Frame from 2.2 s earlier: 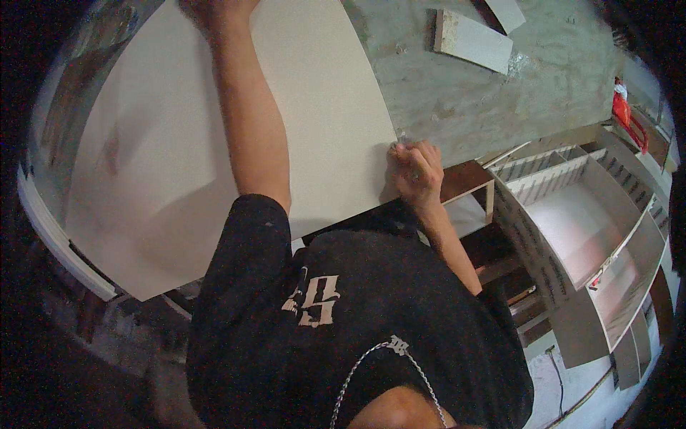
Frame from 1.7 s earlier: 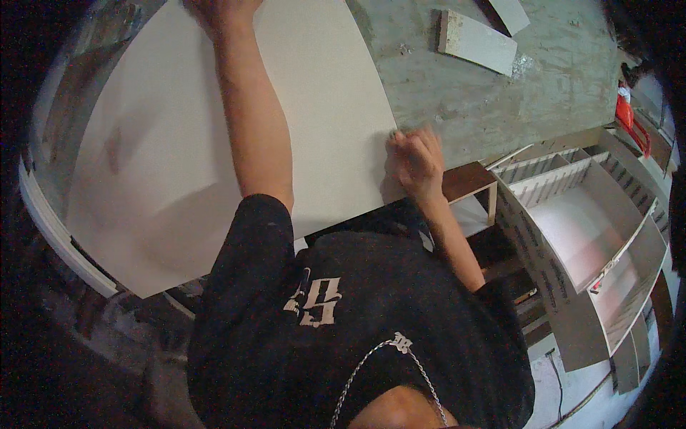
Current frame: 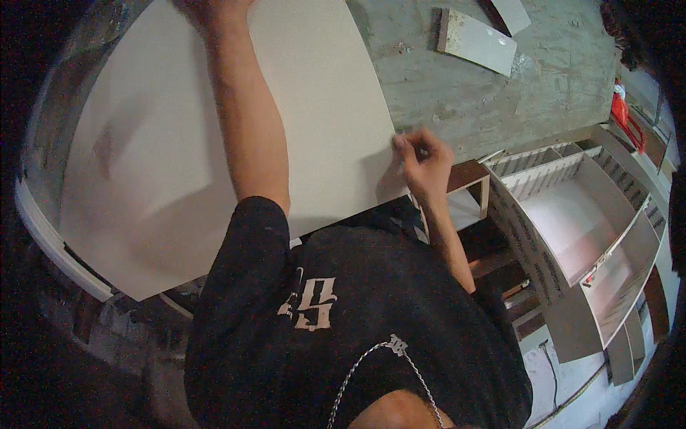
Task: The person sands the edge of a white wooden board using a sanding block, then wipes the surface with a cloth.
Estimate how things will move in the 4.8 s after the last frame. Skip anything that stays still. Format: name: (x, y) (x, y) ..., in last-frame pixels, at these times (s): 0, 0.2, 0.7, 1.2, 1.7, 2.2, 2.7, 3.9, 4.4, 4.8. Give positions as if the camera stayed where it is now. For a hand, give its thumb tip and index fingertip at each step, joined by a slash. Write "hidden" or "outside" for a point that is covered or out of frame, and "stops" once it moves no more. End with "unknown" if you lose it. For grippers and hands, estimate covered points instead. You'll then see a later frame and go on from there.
small folded gray sandpaper scrap: (399, 138) (399, 143) (395, 122) (399, 150) (395, 112) (395, 70) (384, 57) outside outside outside
right hand: (398, 138)/(403, 146) (396, 139)/(401, 147) (396, 125)/(401, 131) (398, 146)/(403, 153) (399, 116)/(403, 123) (396, 73)/(403, 80) (396, 75)/(395, 69) outside outside outside

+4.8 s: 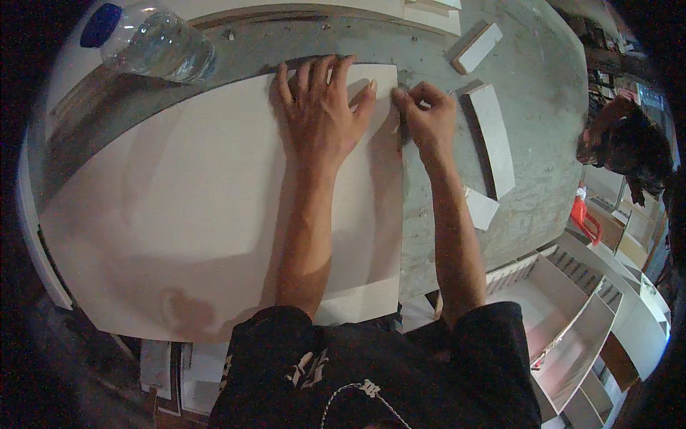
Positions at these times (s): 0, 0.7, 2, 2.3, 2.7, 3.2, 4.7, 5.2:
small folded gray sandpaper scrap: (398, 93) (401, 99) (399, 111) (401, 103) (399, 108) (390, 111) (396, 120) (389, 121)
right hand: (396, 101)/(404, 111) (399, 98)/(409, 112) (396, 110)/(407, 123) (397, 101)/(408, 114) (404, 111)/(406, 108) (394, 120)/(394, 122) (399, 133)/(401, 123) (389, 129)/(394, 129)

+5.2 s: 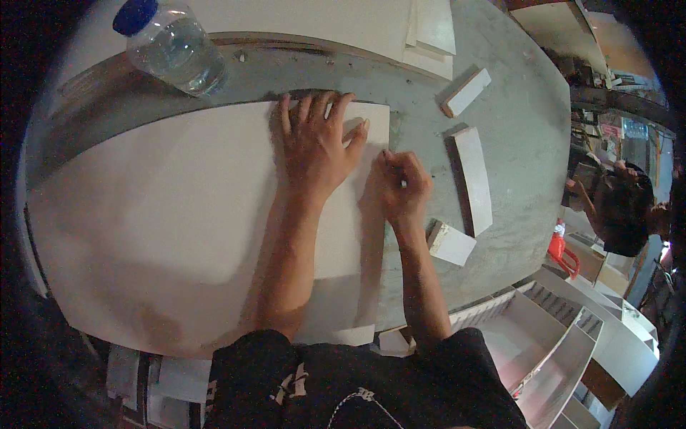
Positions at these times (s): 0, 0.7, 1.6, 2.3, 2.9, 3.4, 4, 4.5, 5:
small folded gray sandpaper scrap: (385, 154) (406, 91) (386, 206) (385, 195) (384, 181) (387, 155) (383, 203) (408, 232) (406, 247)
left hand: (363, 125)/(349, 96) (376, 122)/(360, 94) (368, 125)/(354, 95) (366, 123)/(351, 94) (367, 125)/(351, 99) (367, 124)/(352, 95) (363, 124)/(348, 95) (362, 118)/(346, 88) (358, 105)/(338, 70)
right hand: (384, 163)/(388, 163) (411, 108)/(410, 103) (383, 215)/(388, 207) (382, 199)/(385, 200) (385, 188)/(387, 193) (387, 166)/(389, 172) (381, 214)/(381, 216) (411, 234)/(411, 231) (415, 252)/(415, 233)

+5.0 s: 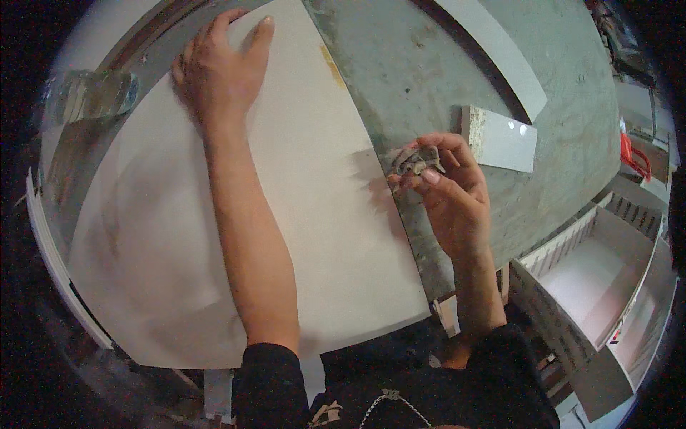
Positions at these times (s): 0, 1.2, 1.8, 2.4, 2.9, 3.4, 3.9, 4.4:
small folded gray sandpaper scrap: (416, 162) (347, 74) (377, 121) (368, 121) (366, 92) (369, 105) (353, 34) (332, 58)
left hand: (272, 26)/(236, 11) (269, 24)/(239, 14) (270, 29)/(247, 20) (249, 6)/(239, 27) (259, 1)/(253, 17) (255, 7)/(250, 24) outside/(255, 9) (253, 3)/(248, 15)
right hand: (431, 163)/(424, 136) (351, 87)/(362, 89) (378, 126)/(384, 127) (369, 117)/(382, 129) (365, 97)/(380, 105) (362, 108)/(384, 116) (354, 38)/(368, 44) (354, 67)/(341, 57)

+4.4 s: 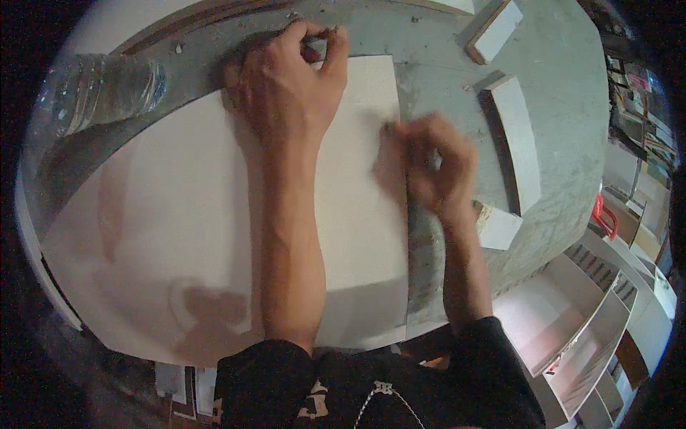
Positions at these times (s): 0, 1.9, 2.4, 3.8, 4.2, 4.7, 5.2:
small folded gray sandpaper scrap: (391, 128) (410, 153) (406, 198) (413, 192) (415, 201) (416, 209) (412, 205)
left hand: (336, 35)/(319, 39) (347, 37)/(328, 39) (365, 41)/(341, 45) (358, 44)/(321, 43) (360, 40)/(325, 39) (362, 41)/(337, 41) (367, 43)/(333, 37)
right hand: (408, 144)/(401, 133) (416, 168)/(417, 150) (412, 233)/(415, 205) (409, 192)/(421, 201) (414, 201)/(421, 208) (420, 210)/(421, 211) (409, 214)/(417, 201)

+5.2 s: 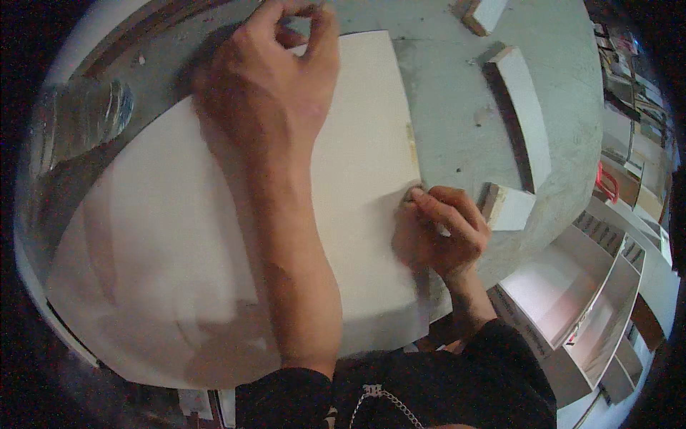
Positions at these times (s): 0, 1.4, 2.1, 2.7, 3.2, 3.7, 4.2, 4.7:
small folded gray sandpaper scrap: (413, 194) (415, 182) (418, 191) (406, 110) (419, 55) (382, 122) (395, 94) (410, 177)
left hand: (333, 14)/(293, 17) (325, 12)/(303, 21) (327, 18)/(310, 28) (327, 8)/(310, 18) (292, 16)/(256, 22) (314, 23)/(250, 14) (302, 11)/(265, 13) (299, 26)/(263, 26)
right hand: (410, 205)/(418, 190) (416, 185)/(424, 192) (415, 174)/(431, 190) (406, 118)/(426, 135) (410, 55)/(419, 63) (387, 135)/(382, 119) (409, 133)/(403, 116) (418, 185)/(415, 178)

